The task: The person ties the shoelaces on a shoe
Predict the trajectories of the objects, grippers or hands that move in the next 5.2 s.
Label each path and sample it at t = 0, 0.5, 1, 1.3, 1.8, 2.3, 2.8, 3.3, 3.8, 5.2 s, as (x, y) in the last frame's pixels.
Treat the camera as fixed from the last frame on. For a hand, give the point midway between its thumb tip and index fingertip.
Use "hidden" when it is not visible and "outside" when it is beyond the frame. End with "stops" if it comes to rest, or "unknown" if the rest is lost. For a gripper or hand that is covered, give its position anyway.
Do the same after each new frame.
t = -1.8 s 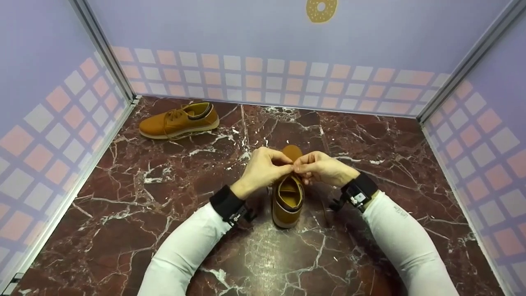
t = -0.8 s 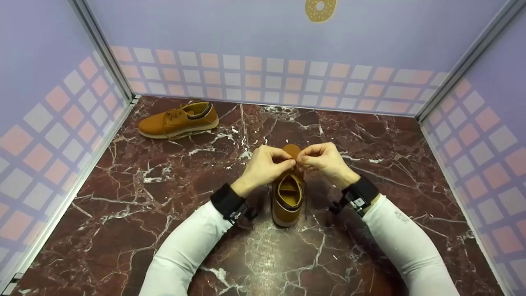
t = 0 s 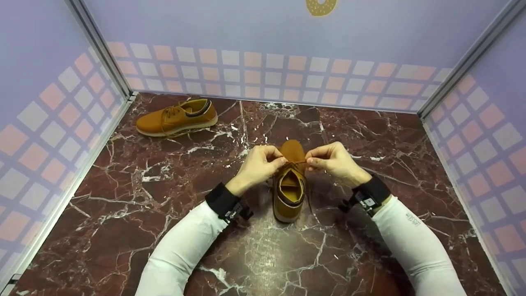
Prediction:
tan leather lace-up shoe: (290, 181) (290, 179) (292, 179) (292, 180) (287, 180) (283, 178) (285, 169) (285, 165) stops
left hand: (281, 158) (275, 161) (278, 158) (280, 149) (280, 150) (280, 147) (282, 139) (282, 137) (241, 110) (197, 113)
right hand: (304, 157) (306, 163) (303, 163) (301, 154) (291, 154) (284, 152) (280, 147) (286, 145) (290, 145) (300, 155)

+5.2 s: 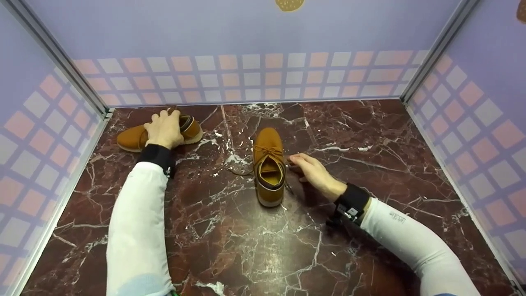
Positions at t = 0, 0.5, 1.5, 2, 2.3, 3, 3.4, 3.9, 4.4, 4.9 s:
tan leather lace-up shoe: (160, 135) (162, 137) (176, 132) (197, 121) (217, 117) (266, 128) (293, 156) (311, 163) (314, 174) (314, 179)
left hand: (177, 124) (177, 131) (186, 129) (208, 123) (227, 121) (277, 134) (299, 163) (318, 182) (326, 193) (323, 192)
right hand: (287, 155) (288, 155) (284, 152) (284, 145) (285, 140) (284, 137) (292, 131) (309, 145) (310, 159) (326, 165)

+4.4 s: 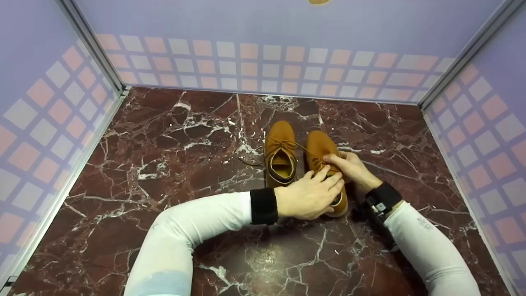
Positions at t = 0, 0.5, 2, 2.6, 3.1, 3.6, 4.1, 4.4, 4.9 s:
left hand: (335, 191) (333, 190) (324, 157) (321, 126) (326, 126) (331, 137) (334, 151) (335, 153) (332, 149)
right hand: (321, 156) (337, 164) (341, 139) (349, 131) (352, 123) (350, 123) (341, 122) (334, 119) (325, 125)

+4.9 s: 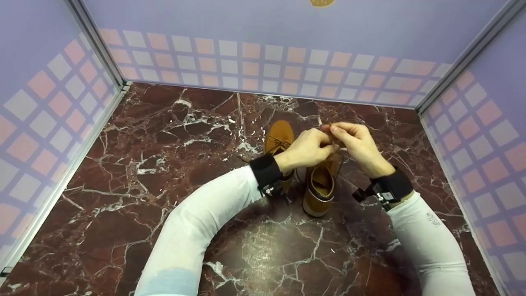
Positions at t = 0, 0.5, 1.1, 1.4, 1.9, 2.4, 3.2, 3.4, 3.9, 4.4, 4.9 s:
left hand: (331, 149) (329, 142) (328, 140) (328, 140) (327, 141) (327, 141) (324, 143) (324, 135) (313, 114) (300, 134) (312, 130)
right hand: (325, 125) (332, 150) (341, 142) (340, 142) (327, 161) (331, 152) (327, 149) (336, 133) (366, 119) (357, 155) (348, 147)

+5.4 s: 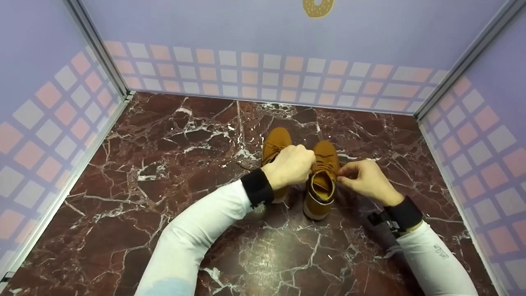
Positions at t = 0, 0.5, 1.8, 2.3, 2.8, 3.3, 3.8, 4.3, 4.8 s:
left hand: (302, 165) (310, 168) (328, 154) stops
right hand: (335, 174) (336, 180) (338, 175) (336, 175) (338, 174) (345, 155) (341, 129) (317, 122) (301, 131)

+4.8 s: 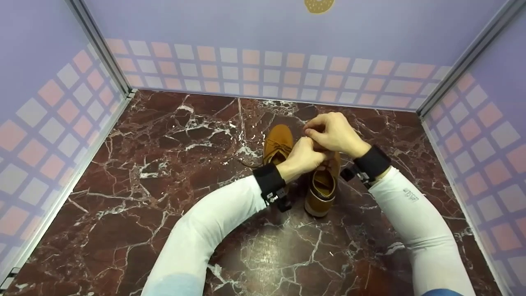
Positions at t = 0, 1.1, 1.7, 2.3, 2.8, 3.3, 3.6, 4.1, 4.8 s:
left hand: (329, 151) (329, 150) (325, 146) (302, 157) (304, 154) (312, 140) (316, 143) (333, 138) (342, 177)
right hand: (302, 128) (330, 150) stops

